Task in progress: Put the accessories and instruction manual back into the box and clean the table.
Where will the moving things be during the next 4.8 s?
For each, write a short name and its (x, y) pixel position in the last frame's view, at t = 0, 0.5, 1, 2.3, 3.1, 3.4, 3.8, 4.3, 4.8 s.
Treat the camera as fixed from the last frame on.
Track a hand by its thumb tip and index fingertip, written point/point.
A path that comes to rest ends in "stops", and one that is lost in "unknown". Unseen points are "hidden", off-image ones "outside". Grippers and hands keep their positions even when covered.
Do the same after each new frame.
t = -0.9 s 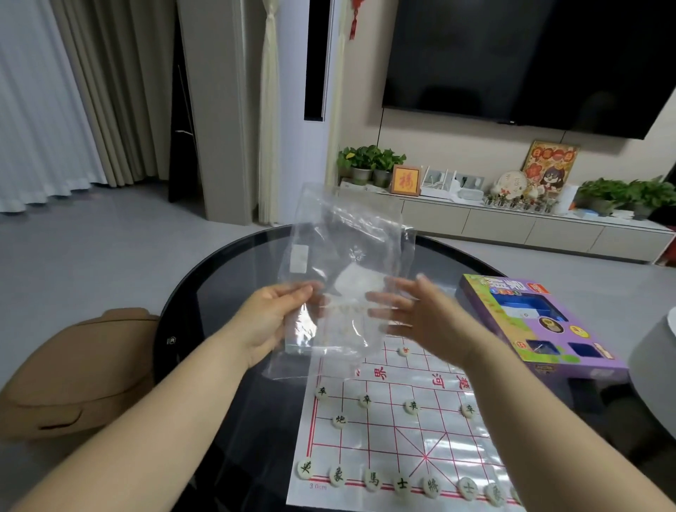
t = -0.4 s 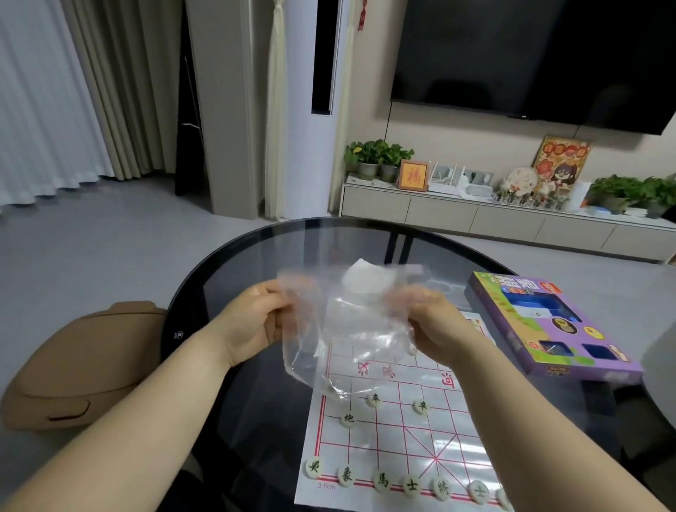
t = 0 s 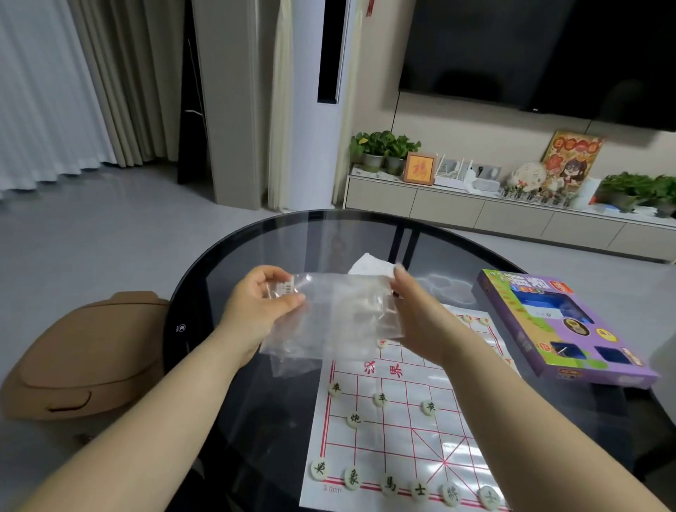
clear plastic bag: (332, 319) (320, 327) (311, 304) (271, 283) (241, 322) (225, 348) (250, 344) (205, 336) (129, 349)
white paper tissue: (372, 270) (372, 270) (372, 270) (364, 265) (268, 280) (252, 292) (249, 299) (213, 359) (137, 378)
left hand: (302, 293)/(292, 277) (291, 297)/(296, 286) (285, 298)/(297, 294) (258, 284)/(261, 282) (253, 269)/(233, 303) (238, 295)/(230, 284) (222, 315)/(229, 306) (201, 360)/(181, 341) (109, 370)/(97, 359)
right hand: (385, 267)/(357, 285) (348, 317)/(338, 296) (338, 318)/(329, 314) (373, 264)/(371, 265) (284, 266)/(288, 248) (272, 285)/(292, 263) (269, 320)/(252, 309) (240, 319)/(219, 331) (151, 354)/(149, 339)

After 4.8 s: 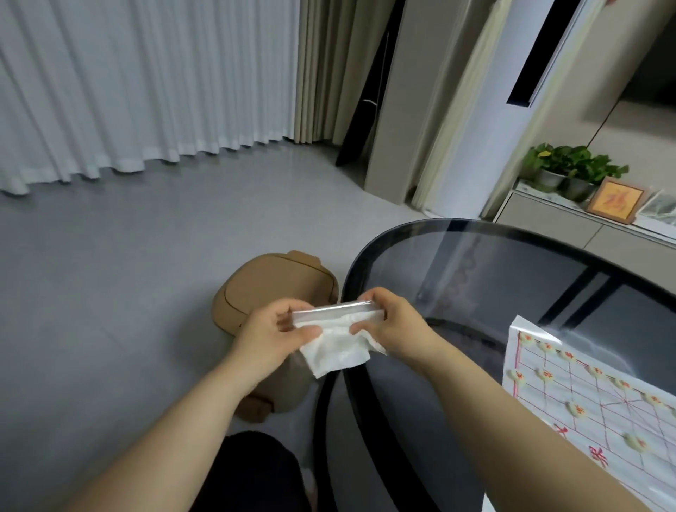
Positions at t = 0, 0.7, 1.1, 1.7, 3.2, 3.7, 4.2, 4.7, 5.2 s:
clear plastic bag: (337, 314) (348, 293) (349, 291) (334, 295) hidden hidden hidden hidden hidden
white paper tissue: (339, 343) (345, 304) (343, 303) (330, 307) hidden hidden hidden hidden hidden
brown trash can lid: (278, 285) (278, 285) (278, 285) (278, 285) (295, 248) (296, 257) (281, 288) stops
left hand: (316, 325)/(317, 314) (264, 385)/(258, 344) (272, 342)/(267, 309) (269, 291)/(270, 278) (262, 240)/(264, 224) (291, 254)/(285, 237) (276, 325)/(254, 342) (287, 319)/(283, 323) (464, 359)/(469, 359)
right hand: (350, 325)/(356, 312) (361, 301)/(362, 293) (359, 299)/(362, 293) (349, 297)/(348, 283) (342, 283)/(344, 271) (353, 284)/(349, 271) (352, 284)/(351, 269) (355, 291)/(352, 274) (608, 378)/(584, 358)

